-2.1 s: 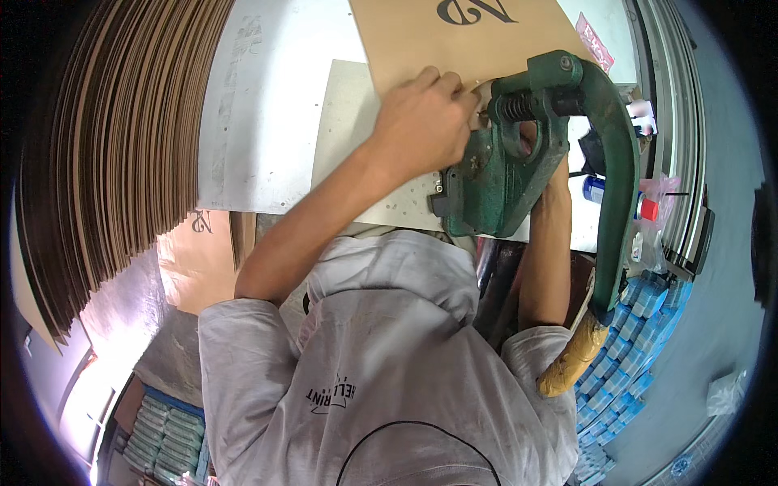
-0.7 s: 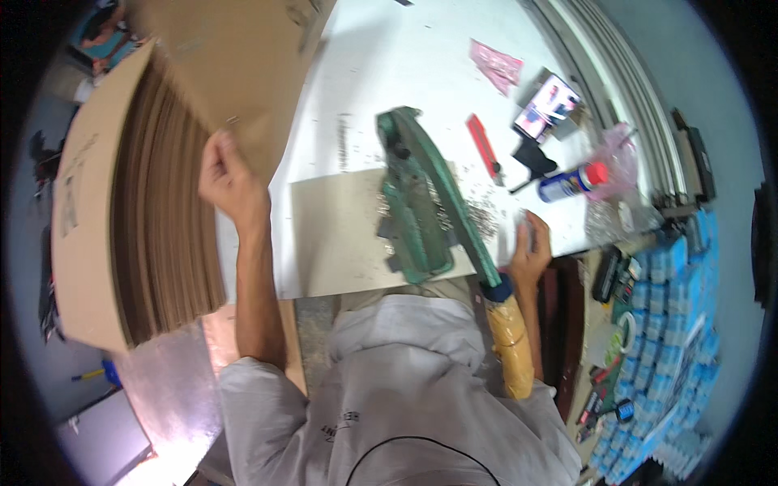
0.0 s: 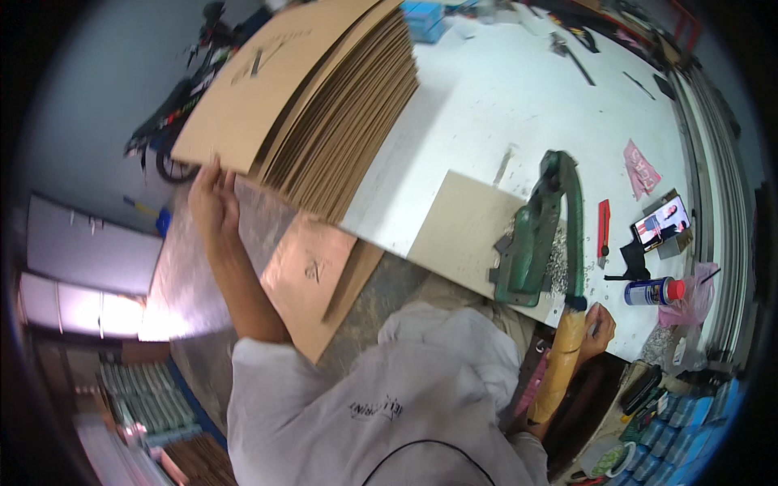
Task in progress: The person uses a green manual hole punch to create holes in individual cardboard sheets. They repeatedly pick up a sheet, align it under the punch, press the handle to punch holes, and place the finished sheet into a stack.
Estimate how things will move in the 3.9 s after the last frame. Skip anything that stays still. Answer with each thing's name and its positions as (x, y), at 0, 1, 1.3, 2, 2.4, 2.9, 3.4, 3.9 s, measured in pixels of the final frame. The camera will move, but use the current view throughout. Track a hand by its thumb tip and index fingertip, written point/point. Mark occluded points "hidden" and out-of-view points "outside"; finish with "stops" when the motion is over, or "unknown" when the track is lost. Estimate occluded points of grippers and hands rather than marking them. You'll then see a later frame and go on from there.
brown paper bag with logo: (261, 79) (282, 80) stops
bundle of brown paper bags: (310, 273) (310, 273) (309, 261) (312, 262) (312, 262) (313, 263) (284, 264) (238, 332)
left hand: (210, 159)/(214, 150) (359, 270)/(354, 275) (368, 265)/(353, 265) (359, 275)/(341, 263) (342, 270)/(340, 262) (347, 269)/(340, 263) (301, 259)/(294, 250) (222, 356)/(210, 344)
right hand: (595, 307)/(600, 306) (407, 262)/(413, 248) (405, 248)/(409, 212) (437, 248)/(423, 215) (436, 245)/(410, 209) (435, 245)/(429, 206) (402, 240)/(407, 204) (332, 299)/(332, 263)

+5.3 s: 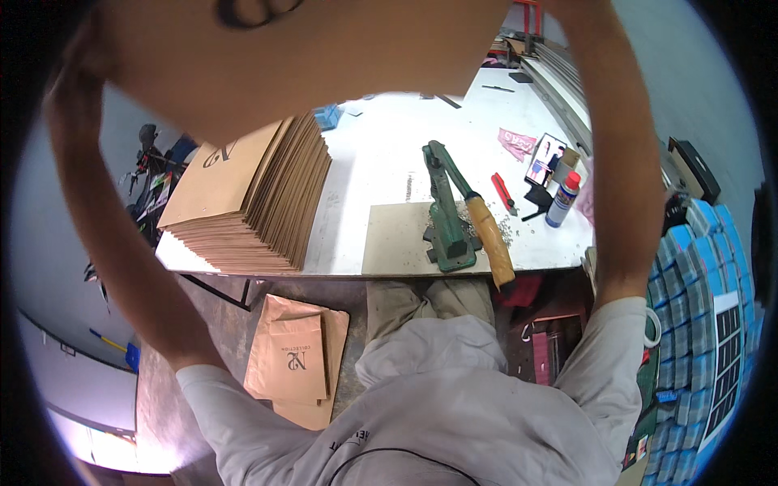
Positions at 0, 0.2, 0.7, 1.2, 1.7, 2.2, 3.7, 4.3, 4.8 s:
bundle of brown paper bags: (304, 49) (361, 43) (414, 110) (416, 114) (413, 151) (415, 146) (415, 158) stops

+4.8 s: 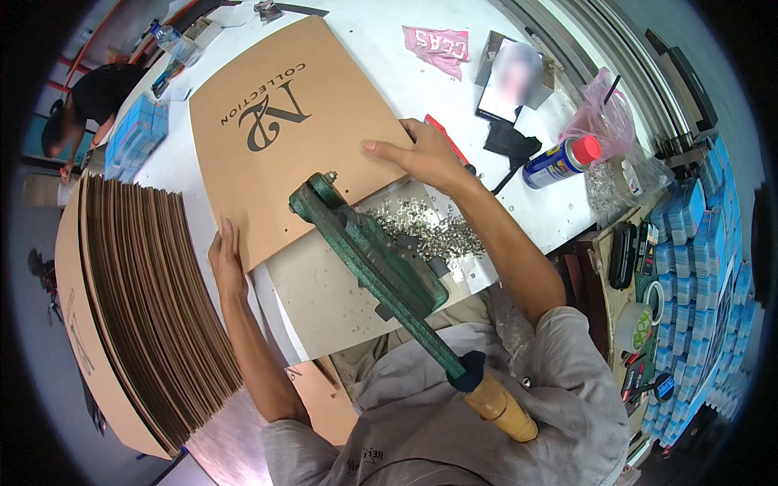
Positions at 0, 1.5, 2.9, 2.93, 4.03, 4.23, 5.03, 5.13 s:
bundle of brown paper bags: (289, 137) (289, 141) (295, 149) (296, 147) (272, 140) (280, 129) (292, 129) (290, 136)
left hand: (221, 219)/(236, 220) (305, 195)/(282, 162) (249, 201)/(225, 198) (249, 201)/(229, 203) (241, 195)/(236, 191) (235, 183)/(225, 180) (236, 188)/(200, 179) (278, 206)/(240, 172)
right hand: (366, 149)/(393, 134) (339, 190)/(315, 148) (352, 133)/(386, 124) (350, 133)/(385, 124) (334, 142)/(354, 136) (339, 139)/(360, 130) (361, 128)/(386, 92) (348, 167)/(358, 117)

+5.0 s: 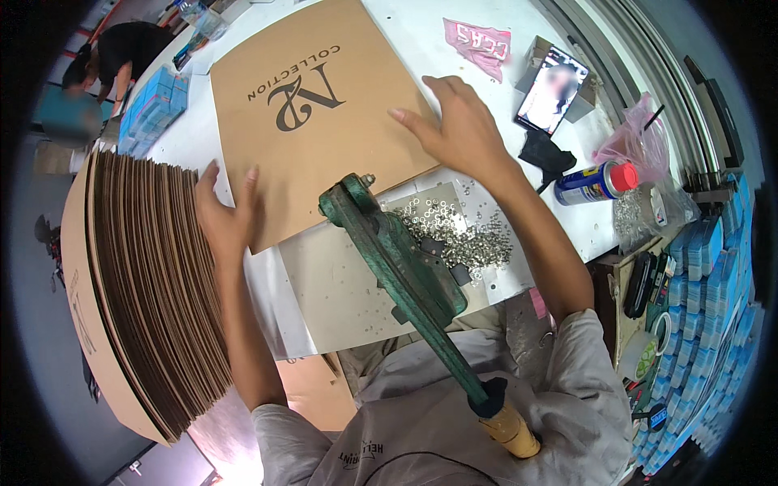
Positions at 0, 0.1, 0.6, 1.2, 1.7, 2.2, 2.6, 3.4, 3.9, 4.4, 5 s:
bundle of brown paper bags: (316, 115) (314, 123) (314, 123) (314, 123) (314, 123) (312, 128) (304, 133) (277, 173) stops
brown paper bag with logo: hidden hidden hidden hidden hidden hidden hidden hidden (286, 170) (304, 189) (314, 196)
left hand: (253, 174)/(215, 161) (297, 196)/(259, 158) (331, 214)/(311, 159) (331, 215)/(325, 177) (326, 207)/(322, 175) (221, 204)/(239, 188) (236, 210)/(248, 195) (326, 218)/(301, 182) (331, 222)/(341, 186) (367, 235)/(373, 212) (389, 232)/(382, 219)
right hand: (391, 122)/(420, 85) (375, 162)/(389, 109) (377, 179)/(378, 133) (446, 229)/(442, 224) (447, 227)/(440, 219) (462, 84)/(454, 89) (425, 91)/(422, 93) (456, 210)/(454, 202) (435, 197)/(432, 190) (432, 203)/(426, 196) (451, 204)/(447, 204)

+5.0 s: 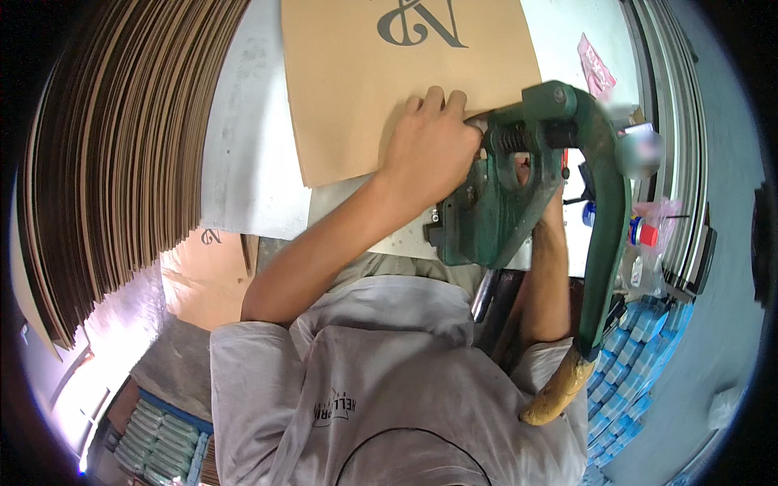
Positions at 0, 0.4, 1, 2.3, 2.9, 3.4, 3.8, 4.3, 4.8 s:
brown paper bag with logo: (407, 67) (403, 70) (402, 53) (486, 73) outside (401, 14) (405, 26) (407, 6) (401, 8)
left hand: (461, 149)/(461, 133) (456, 148)/(460, 124) (387, 144)/(421, 114) (465, 155)/(468, 133) (377, 15)/(382, 6) (463, 88)/(452, 81) (403, 96)/(397, 63) (413, 104)/(426, 87) (409, 108)/(423, 93)
right hand: (515, 163)/(509, 160) (547, 458)/(646, 386) (536, 161)/(540, 151) (685, 369)/(714, 325) (523, 167)/(525, 153) (515, 164)/(516, 157) (525, 172)/(523, 159) (528, 166)/(524, 163) (488, 152)/(490, 144)

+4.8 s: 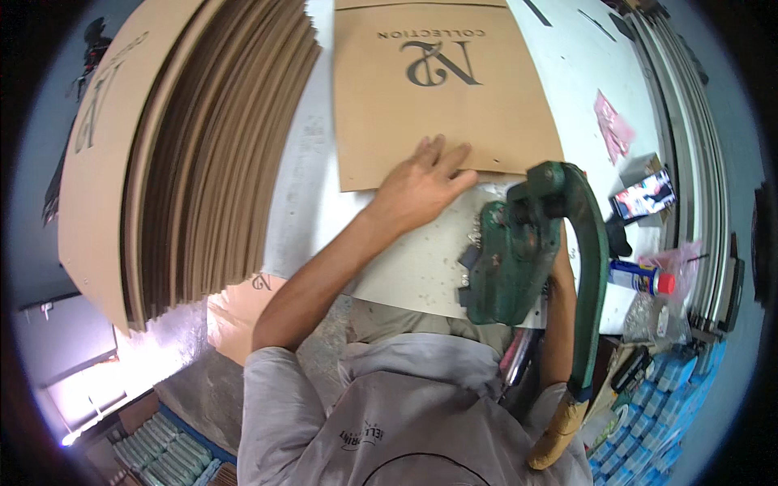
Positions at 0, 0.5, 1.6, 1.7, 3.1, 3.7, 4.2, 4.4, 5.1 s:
brown paper bag with logo: (440, 95) (448, 109) (457, 149) (453, 148) (484, 138) (506, 141) (508, 133) (495, 100) (94, 123)
left hand: (449, 187)/(461, 173) (465, 181)/(481, 171) (501, 226)/(498, 212) (496, 219)/(493, 206) (457, 195)/(468, 184) (492, 222)/(492, 200) (486, 215)/(494, 193) (456, 155)/(461, 142) (77, 289)/(76, 266)
right hand: (520, 224)/(522, 217) (523, 210)/(522, 207) (543, 231)/(546, 229) (570, 247)/(572, 236) (527, 216)/(528, 201) (588, 248)/(587, 232) (648, 406)/(651, 297) (571, 244)/(572, 227) (547, 240)/(548, 236)

